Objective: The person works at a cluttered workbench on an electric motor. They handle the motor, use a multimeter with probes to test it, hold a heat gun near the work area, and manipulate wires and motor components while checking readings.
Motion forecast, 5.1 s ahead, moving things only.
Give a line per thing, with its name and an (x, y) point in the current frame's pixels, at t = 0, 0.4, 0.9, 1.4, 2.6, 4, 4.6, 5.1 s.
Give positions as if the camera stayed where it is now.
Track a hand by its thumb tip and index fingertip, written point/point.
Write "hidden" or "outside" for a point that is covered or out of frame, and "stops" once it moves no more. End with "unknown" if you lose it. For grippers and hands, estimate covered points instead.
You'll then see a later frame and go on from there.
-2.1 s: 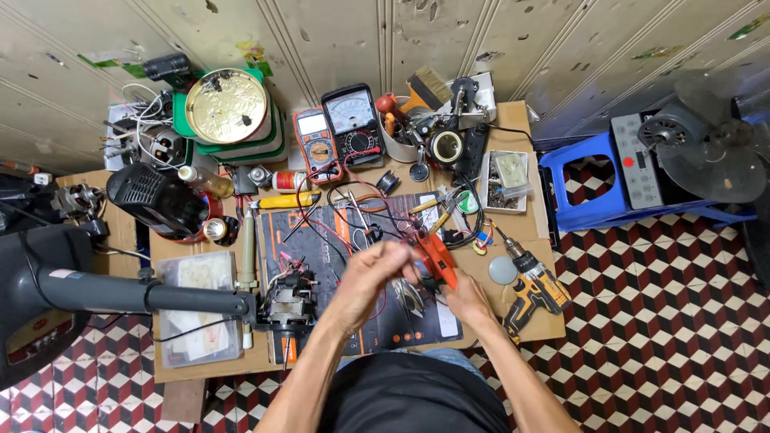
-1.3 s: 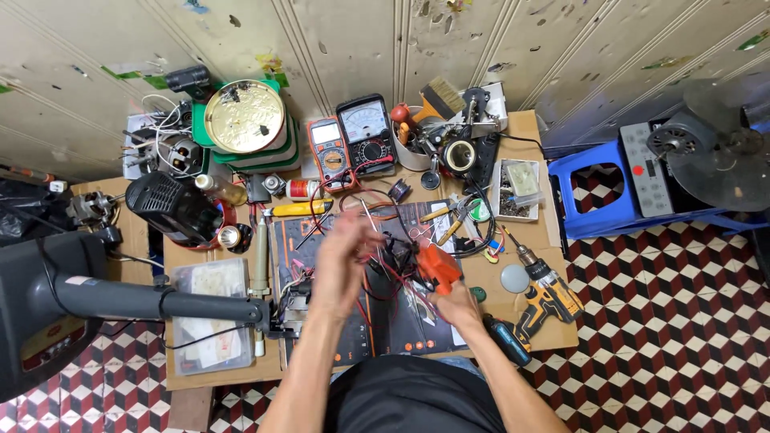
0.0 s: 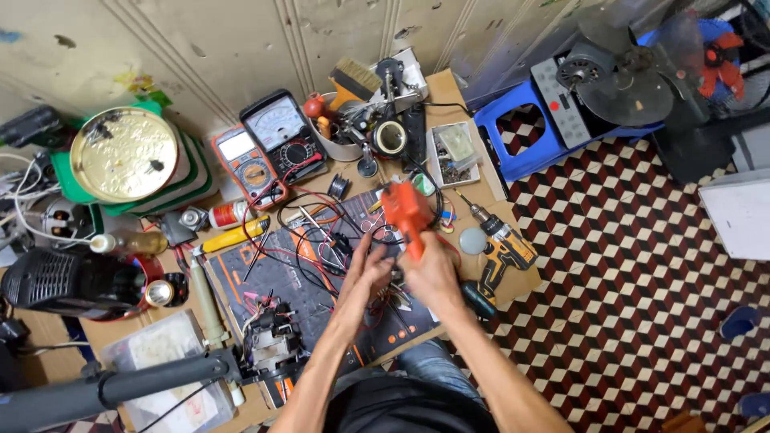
orange soldering gun: (407, 214) (361, 246) (369, 256) (375, 189) (365, 264) (534, 258) (482, 189) (491, 193)
red and black multimeter leads: (325, 247) (325, 247) (325, 247) (359, 272) (324, 249) stops
left hand: (381, 262)/(369, 236) (371, 249)/(362, 245) (377, 264)/(363, 250) (383, 206)/(365, 192) (373, 274)/(374, 265) (447, 307)/(438, 273) (383, 300)/(381, 292) (377, 299)/(377, 292)
right hand: (403, 254)/(415, 247) (400, 296)/(402, 275) (460, 257)/(468, 249) (381, 329)/(383, 313) (475, 273)/(493, 280) (498, 275)/(493, 270) (456, 202)/(458, 216) (463, 204)/(464, 220)

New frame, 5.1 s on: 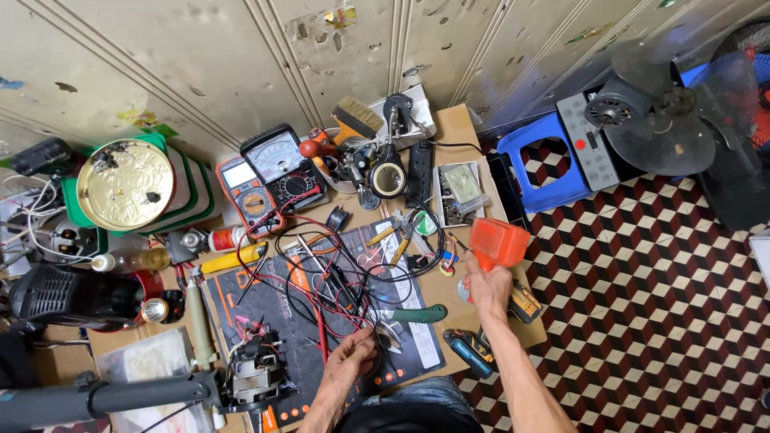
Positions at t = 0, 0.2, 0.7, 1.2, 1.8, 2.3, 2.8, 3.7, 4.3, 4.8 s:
orange soldering gun: (497, 245) (494, 242) (490, 238) (491, 237) (490, 239) (489, 238) (483, 276) (330, 362) (352, 367) (310, 354)
left hand: (369, 343)/(372, 333) (368, 345)/(372, 335) (367, 347)/(369, 339) (366, 348)/(368, 338) (364, 349)/(367, 339) (363, 351)/(366, 340) (346, 350)/(347, 341) (291, 383)/(292, 372) (287, 368)/(279, 359) (269, 360)/(263, 355)
right hand: (467, 254)/(467, 269) (465, 253)/(466, 266) (461, 250)/(462, 264) (462, 247)/(463, 259) (462, 250)/(463, 264) (461, 251)/(464, 259) (447, 290)/(453, 288) (306, 388)/(310, 386) (336, 397)/(342, 395) (299, 386)/(304, 380)

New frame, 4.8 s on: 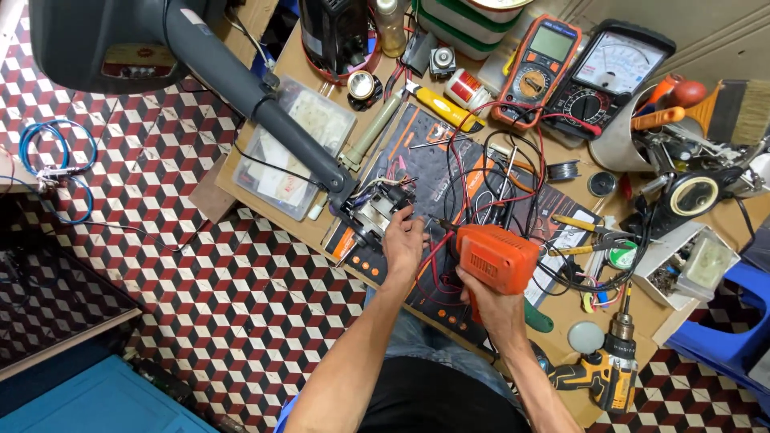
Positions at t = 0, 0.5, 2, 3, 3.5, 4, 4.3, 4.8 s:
orange soldering gun: (494, 261) (490, 239) (484, 241) stops
right hand: (462, 273)/(466, 272) (459, 248)/(461, 249) (455, 248)/(456, 251) (452, 243)/(451, 244) stops

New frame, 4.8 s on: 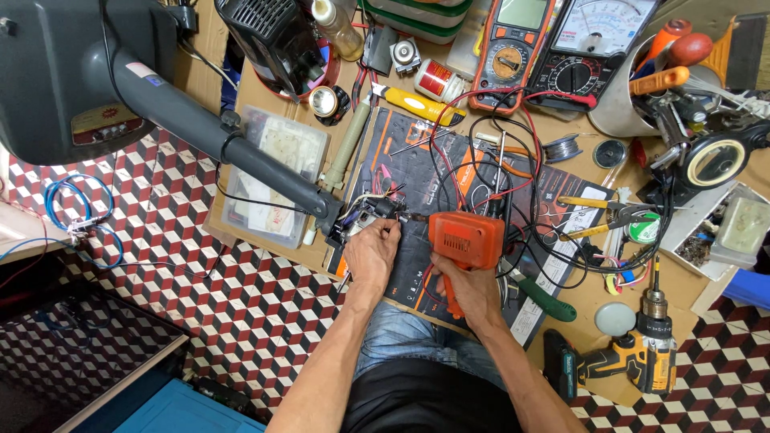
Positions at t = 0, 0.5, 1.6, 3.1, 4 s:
orange soldering gun: (464, 243) (463, 242) (465, 243) (468, 242) (485, 249)
right hand: (434, 258)/(435, 258) (431, 258)/(434, 256) (434, 257)/(436, 257) (437, 257)/(438, 256) (452, 260)/(452, 259)

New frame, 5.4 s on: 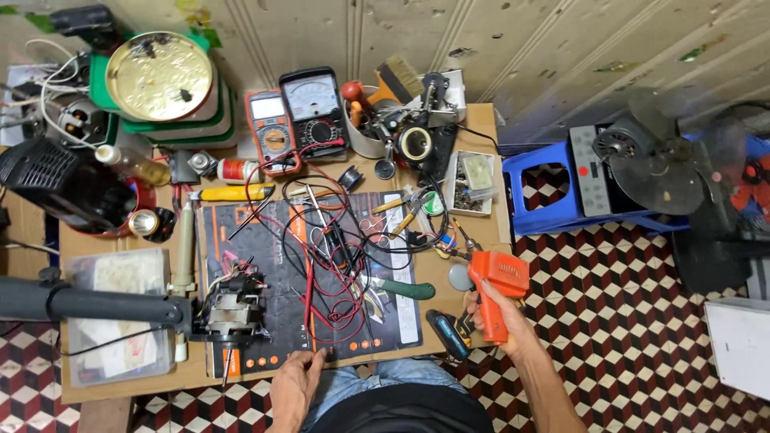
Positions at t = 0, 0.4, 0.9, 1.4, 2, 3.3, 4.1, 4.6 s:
orange soldering gun: (498, 283) (536, 293) (444, 282) (441, 277) (447, 281) (436, 273) stops
grey stand fan with exposed motor: (36, 300) (36, 300) (36, 300) (36, 300) (36, 300) (39, 293) (34, 262) (28, 262)
green-handled snips: (399, 289) (399, 289) (399, 289) (403, 282) (407, 274) stops
left hand: (321, 353)/(315, 358) (339, 333)/(331, 344) (329, 341)/(325, 345) (326, 346)/(323, 349) (318, 346)/(317, 353) (218, 307)/(216, 310) (209, 334)/(201, 336) (211, 272)/(192, 307)
right hand: (486, 281)/(476, 295) (525, 294)/(511, 305) (437, 290)/(434, 303) (431, 288)/(436, 299) (446, 289)/(460, 277) (296, 293)/(298, 291) (287, 278)/(284, 282) (285, 277)/(281, 281)

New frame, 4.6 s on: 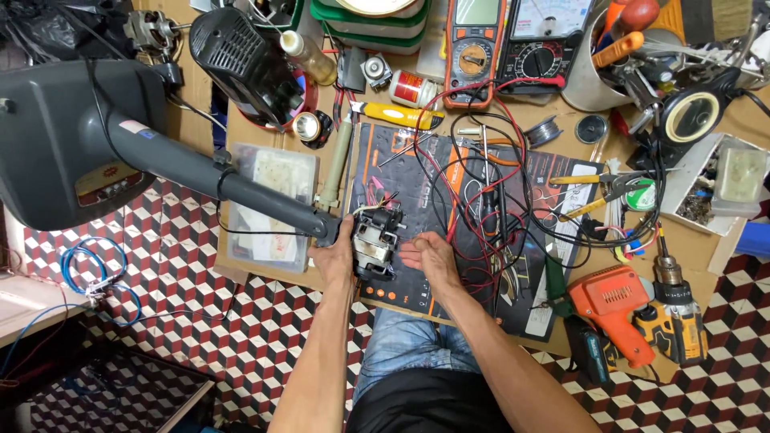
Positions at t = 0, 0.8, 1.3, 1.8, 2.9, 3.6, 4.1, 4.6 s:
grey stand fan with exposed motor: (192, 168) (184, 178) (178, 200) (144, 179) (174, 222) (158, 222) (161, 227) (171, 244)
left hand: (349, 217)/(320, 239) (343, 220)/(321, 236) (338, 227)/(334, 234) (335, 246)/(337, 236) (288, 272)/(329, 259) (296, 262)/(324, 245) (301, 255)/(338, 256) (269, 240)/(292, 263)
right hand: (417, 239)/(411, 240) (423, 231)/(416, 231) (432, 237)/(425, 238) (445, 258)/(438, 258) (399, 298)/(395, 290) (384, 275)/(393, 244) (380, 288)/(390, 262) (313, 308)/(333, 268)

